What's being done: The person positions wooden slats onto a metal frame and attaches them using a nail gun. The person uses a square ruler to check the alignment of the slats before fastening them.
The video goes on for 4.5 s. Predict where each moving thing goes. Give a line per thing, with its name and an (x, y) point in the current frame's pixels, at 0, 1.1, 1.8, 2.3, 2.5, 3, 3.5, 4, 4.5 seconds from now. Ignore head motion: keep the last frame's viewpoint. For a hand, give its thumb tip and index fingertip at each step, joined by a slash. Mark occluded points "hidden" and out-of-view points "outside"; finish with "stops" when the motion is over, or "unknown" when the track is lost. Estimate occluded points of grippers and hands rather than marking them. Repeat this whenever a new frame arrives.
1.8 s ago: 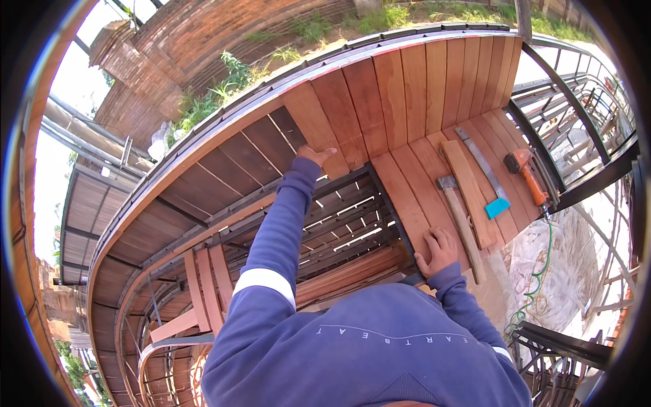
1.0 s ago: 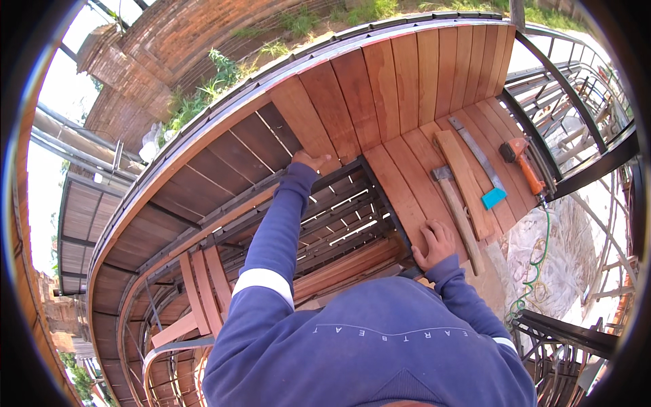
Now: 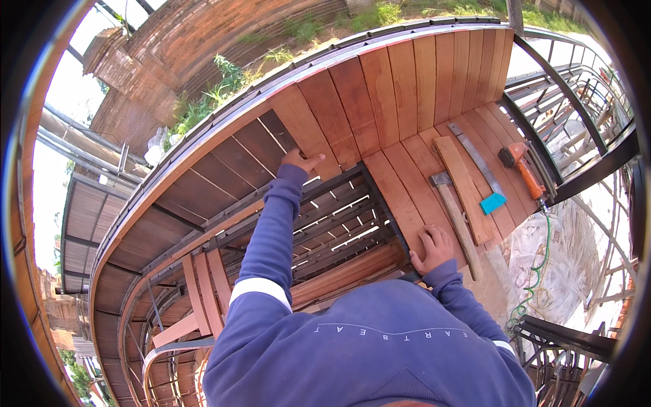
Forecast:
left hand: (322, 154)/(309, 151) (285, 98)/(270, 89) (289, 103)/(273, 88) (288, 100)/(275, 86) (288, 100)/(275, 86) (286, 96)/(275, 82) (283, 99)/(271, 87) stops

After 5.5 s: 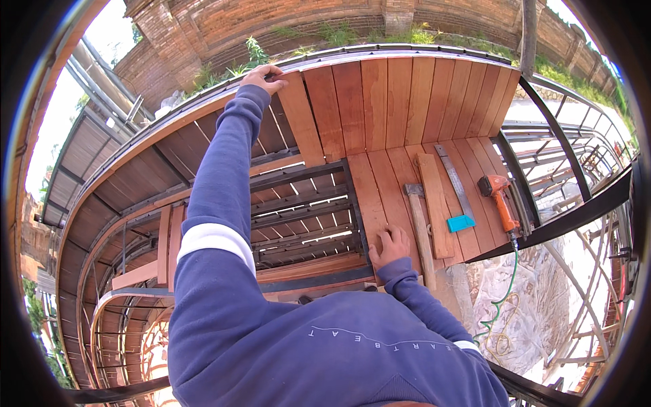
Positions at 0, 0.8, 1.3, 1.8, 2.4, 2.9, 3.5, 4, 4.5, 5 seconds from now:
light reddish-brown wooden slat: (300, 118) (304, 119) (307, 118) (335, 107) (318, 117) (320, 117) (319, 118) (317, 118) (292, 142) (292, 258)
left hand: (285, 83)/(278, 74) (292, 81)/(285, 73) (299, 85)/(292, 77) (326, 67)/(320, 59) (302, 82)/(299, 75) (305, 81)/(302, 74) (302, 84)/(298, 71) (302, 84)/(299, 71) (271, 135)/(261, 123) (229, 259)/(230, 254)
right hand: (375, 246)/(381, 234) (377, 246)/(383, 234) (375, 246)/(382, 235) (374, 245)/(380, 234) (375, 246)/(381, 235) (374, 245)/(381, 234) (373, 244)/(381, 234) (374, 242)/(380, 234) (376, 238)/(382, 228) (364, 249)/(357, 240)

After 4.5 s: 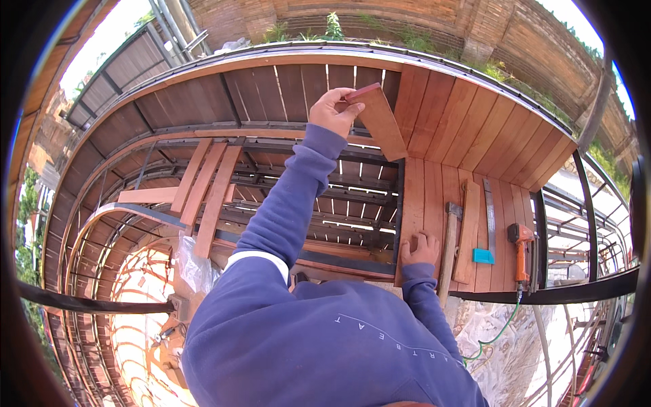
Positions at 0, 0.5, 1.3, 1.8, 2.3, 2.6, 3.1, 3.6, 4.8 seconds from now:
light reddish-brown wooden slat: (380, 122) (330, 230) (315, 215) (299, 198) (254, 168) (261, 178) (267, 179) (268, 180) (287, 193)
pinkish-brown wooden slat: (190, 175) (190, 175) (205, 162) (183, 155) (198, 178) (210, 184) (216, 184) (221, 184) (187, 187)
left hand: (365, 107)/(358, 92) (268, 206)/(270, 202) (203, 172)/(195, 170) (179, 168)/(180, 163) (208, 202)/(211, 192) (221, 206)/(224, 196) (227, 200)/(232, 192) (232, 199)/(236, 190) (189, 194)/(185, 190)
right hand: (409, 243)/(417, 236) (400, 249)/(394, 237) (318, 267)/(324, 256) (293, 257)/(309, 237) (257, 236)/(277, 205) (261, 243)/(284, 212) (263, 239)/(289, 211) (264, 236)/(289, 210) (284, 243)/(306, 218)

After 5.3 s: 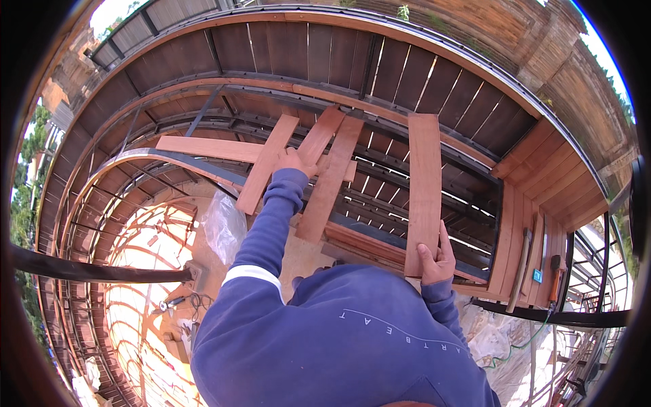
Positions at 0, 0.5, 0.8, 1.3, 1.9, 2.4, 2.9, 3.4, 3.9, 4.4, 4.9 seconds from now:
light reddish-brown wooden slat: (425, 191) (431, 188) (421, 180) (432, 186) (433, 183) (428, 182) (425, 184) (426, 186) (430, 198) (414, 207) (419, 205)
darker red wooden slat: (311, 149) (343, 158) (384, 174) (404, 180) (409, 177) (403, 177) (399, 179) (399, 182) (360, 164) (272, 170) (271, 170)
left hand: (312, 167)/(292, 154) (342, 179)/(336, 166) (377, 202)/(376, 184) (396, 205)/(395, 196) (400, 196)/(399, 191) (396, 195)/(396, 188) (394, 200)/(394, 191) (395, 202)/(394, 194) (357, 184)/(351, 176) (267, 178)/(257, 171) (255, 180)/(247, 169)
right hand: (423, 247)/(440, 223) (425, 247)/(445, 222) (418, 244)/(438, 217) (423, 247)/(443, 222) (427, 238)/(447, 214) (424, 235)/(443, 212) (422, 239)/(440, 214) (422, 241)/(442, 217) (425, 247)/(441, 226) (413, 250)/(429, 230) (416, 255)/(420, 246)

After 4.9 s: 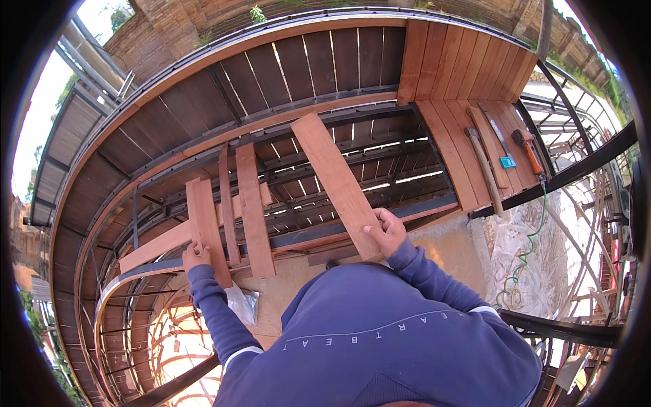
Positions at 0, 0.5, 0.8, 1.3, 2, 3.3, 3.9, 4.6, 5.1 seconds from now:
light reddish-brown wooden slat: (338, 183) (317, 204) (323, 186) (369, 143) (383, 72) (394, 55) stops
darker red wooden slat: (210, 233) (222, 198) stops
wooden board with metal fittings: (489, 146) (489, 146) (489, 146) (489, 146) (489, 146) (489, 146) (486, 139) (484, 133) (475, 71)
left hand: (205, 248)/(194, 243) (289, 197)/(299, 175) (302, 177)/(298, 166) (357, 132)/(355, 123) (383, 68)/(380, 63) (378, 23)/(375, 16) (376, 23)/(371, 16) (383, 24)/(376, 18) (384, 24)/(378, 18)
right hand: (364, 228)/(364, 217) (368, 233)/(343, 242) (392, 219)/(376, 216) (417, 198)/(406, 200) (458, 193)/(456, 193) (456, 187)/(454, 187) (485, 164)/(489, 161) (486, 149)/(497, 146) (460, 85)/(462, 84)

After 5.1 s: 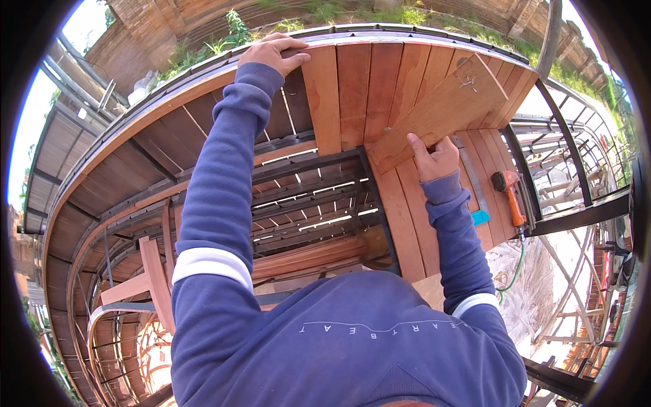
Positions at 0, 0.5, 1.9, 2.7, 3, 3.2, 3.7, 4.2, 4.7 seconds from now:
light reddish-brown wooden slat: (322, 99) (324, 100) (323, 99) (323, 100) (322, 100) (322, 100) (338, 100) stops
wooden board with metal fittings: (437, 112) (375, 99) (430, 153) (365, 92) (363, 91) (362, 92) (365, 92) (363, 96) (364, 104)
left hand: (308, 55)/(302, 45) (314, 54)/(308, 47) (311, 53)/(304, 48) (317, 55)/(311, 49) (318, 54)/(313, 48) (318, 55)/(314, 48) (318, 139)/(312, 124) (333, 140)/(326, 138) (334, 141)/(326, 138)
right hand: (412, 135)/(417, 131) (361, 124)/(366, 117) (436, 144)/(429, 127) (357, 107)/(365, 100) (355, 103)/(363, 97) (354, 104)/(363, 98) (355, 103)/(365, 95) (353, 110)/(362, 101) (353, 120)/(363, 115)

